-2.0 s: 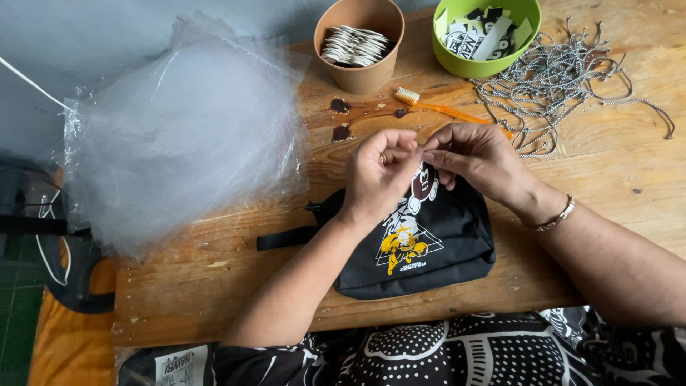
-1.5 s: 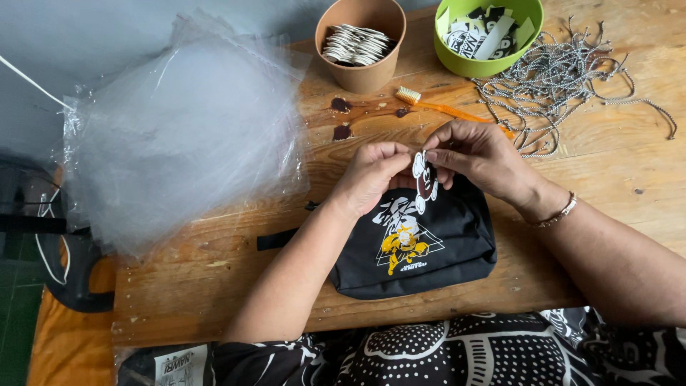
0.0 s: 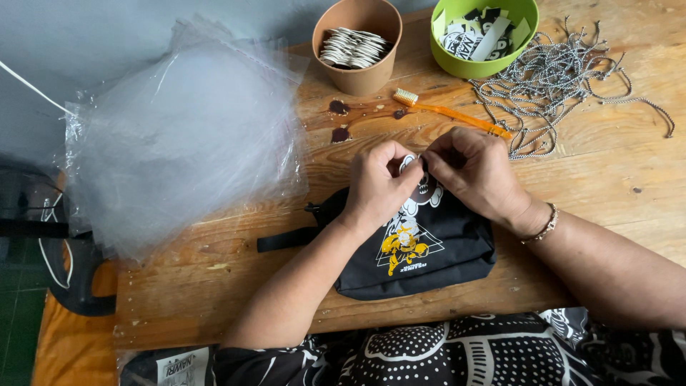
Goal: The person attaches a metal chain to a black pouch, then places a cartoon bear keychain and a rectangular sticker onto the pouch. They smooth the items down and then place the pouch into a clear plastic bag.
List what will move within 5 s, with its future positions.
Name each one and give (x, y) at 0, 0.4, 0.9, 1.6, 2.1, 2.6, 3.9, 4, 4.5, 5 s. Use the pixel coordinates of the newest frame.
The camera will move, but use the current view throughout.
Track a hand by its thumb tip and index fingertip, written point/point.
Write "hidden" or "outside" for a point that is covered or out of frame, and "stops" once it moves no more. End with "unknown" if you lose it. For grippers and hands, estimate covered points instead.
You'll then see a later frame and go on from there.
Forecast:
cartoon skull-and-crossbones tag: (422, 184) (426, 185) (422, 178) (424, 179) (422, 176) (424, 178) (412, 174) (411, 175) (410, 174) (418, 175)
left hand: (417, 160)/(416, 160) (421, 163)/(419, 165) (417, 157)/(418, 154) (422, 163)/(424, 150) (420, 155)/(427, 145) (424, 161)/(426, 149) (414, 150)/(413, 143) (413, 152)/(414, 146) (410, 153)/(413, 140) (412, 151)/(416, 139)

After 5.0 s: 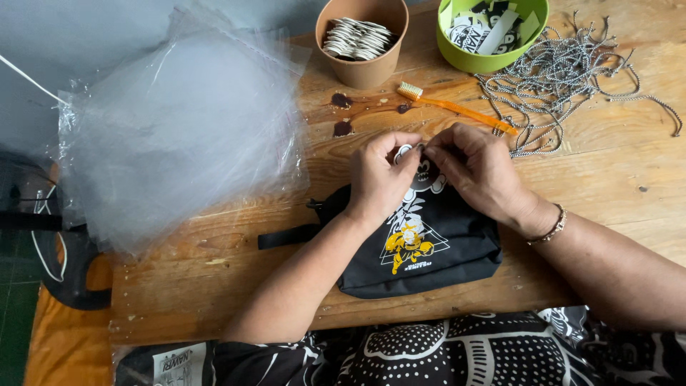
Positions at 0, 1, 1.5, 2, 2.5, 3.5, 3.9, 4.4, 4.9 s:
cartoon skull-and-crossbones tag: (421, 172) (430, 178) (432, 180) (430, 179) (431, 177) (428, 199) (428, 204) (429, 199) (423, 216)
left hand: (416, 147)/(420, 135) (424, 151)/(432, 143) (425, 152)/(433, 140) (420, 146)/(425, 146) (433, 150)/(436, 156) (419, 162)/(416, 166) (420, 169)/(412, 173) (419, 160)/(419, 163) (426, 174)/(419, 180)
right hand: (431, 152)/(432, 147) (434, 155)/(437, 154) (429, 155)/(430, 145) (428, 156)/(431, 154) (432, 154)/(435, 151) (441, 184)/(434, 170) (437, 167)/(432, 165) (438, 176)/(431, 181) (449, 162)/(436, 167)

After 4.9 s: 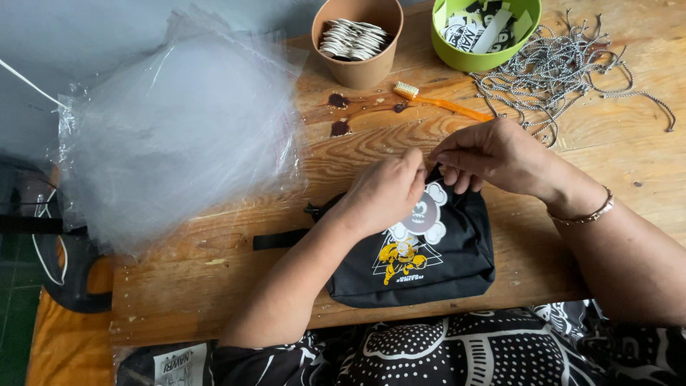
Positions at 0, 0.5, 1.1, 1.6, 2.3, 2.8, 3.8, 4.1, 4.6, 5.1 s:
cartoon skull-and-crossbones tag: (420, 213) (428, 211) (428, 213) (426, 209) (429, 210) (430, 213) (435, 213) (436, 212) (440, 207) (441, 204)
left hand: (422, 172)/(415, 178) (427, 169)/(421, 171) (437, 167)/(433, 163) (429, 180)/(431, 156) (429, 185)/(425, 174) (426, 173)/(426, 176) (435, 193)/(425, 183) (433, 190)/(430, 182) (424, 167)/(438, 160) (433, 162)/(442, 161)
right hand: (445, 160)/(433, 165) (430, 174)/(432, 166) (441, 183)/(435, 181) (434, 170)/(434, 174) (435, 185)/(431, 186) (439, 185)/(433, 186) (440, 187)/(433, 179) (434, 181)/(434, 171) (434, 173)/(434, 170) (431, 167)/(433, 166)

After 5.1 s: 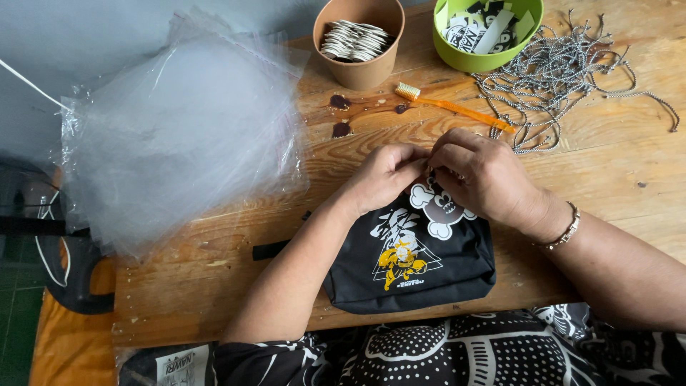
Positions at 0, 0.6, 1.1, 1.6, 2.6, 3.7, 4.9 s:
left hand: (435, 163)/(444, 163) (424, 156)/(426, 164) (430, 172)/(421, 174) (424, 165)/(423, 158) (425, 164)/(433, 163) stops
right hand: (432, 169)/(434, 168) (435, 163)/(434, 161) (435, 191)/(438, 185) (432, 182)/(433, 174) (435, 175)/(433, 172) (431, 178)/(433, 168) (438, 177)/(434, 171)

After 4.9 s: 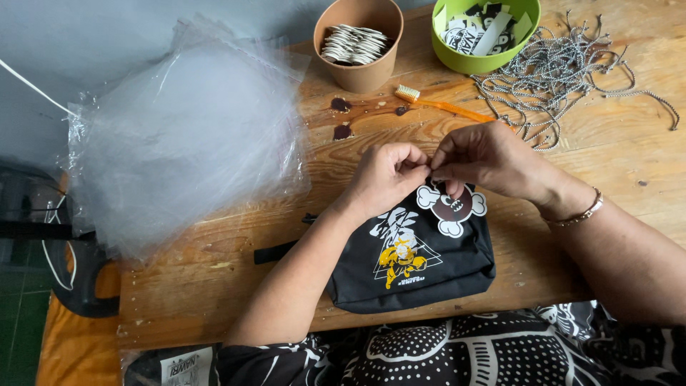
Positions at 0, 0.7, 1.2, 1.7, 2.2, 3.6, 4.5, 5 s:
black pouch with cartoon print: (412, 246) (412, 246) (413, 245) (414, 245) (414, 244) (413, 207) (409, 194) (415, 177)
cartoon skull-and-crossbones tag: (451, 204) (452, 204) (452, 205) (450, 201) (459, 207) (451, 170) (467, 144) (479, 129)
left hand: (429, 170)/(430, 166) (429, 177)/(431, 173) (430, 163)/(444, 146) (427, 152)/(435, 152) (423, 168)/(428, 169) (396, 155)/(396, 154) (386, 151)/(385, 149) (435, 151)/(411, 124)
right hand: (438, 178)/(434, 172) (438, 175)/(438, 169) (437, 172)/(434, 171) (435, 162)/(431, 159) (470, 185)/(472, 190) (445, 165)/(452, 139) (394, 207)/(395, 150) (413, 185)/(412, 135)

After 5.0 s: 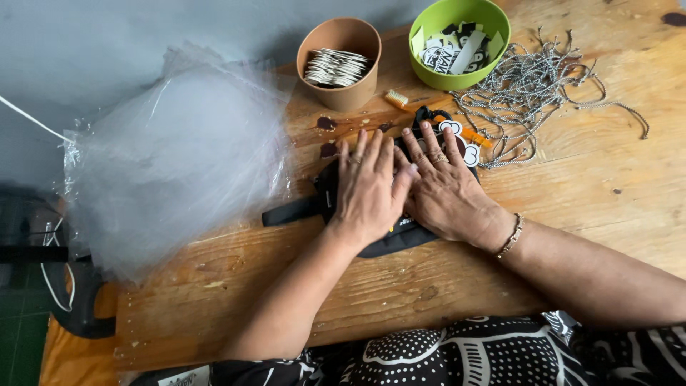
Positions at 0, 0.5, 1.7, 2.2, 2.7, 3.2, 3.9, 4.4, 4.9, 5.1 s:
black pouch with cartoon print: (399, 193) (400, 192) (407, 193) (409, 195) (430, 214) (428, 199) (420, 194) (428, 197) stops
cartoon skull-and-crossbones tag: (454, 147) (455, 144) (456, 155) (456, 155) (506, 159) (518, 154) hidden hidden hidden hidden
left hand: (415, 168)/(393, 141) (426, 191)/(398, 148) (369, 157)/(357, 160) (373, 152)/(359, 154) (412, 162)/(392, 164) (352, 133)/(324, 150) (374, 161)/(363, 134) (340, 186)/(357, 166) (362, 164)/(377, 155) (365, 159)/(381, 158)
right hand: (398, 199)/(395, 151) (408, 201)/(400, 147) (372, 237)/(372, 181) (376, 240)/(370, 209) (418, 165)/(419, 150) (435, 149)/(435, 146) (439, 142)/(433, 143) (440, 140)/(437, 147) (437, 138)/(434, 141) (439, 137)/(436, 138)

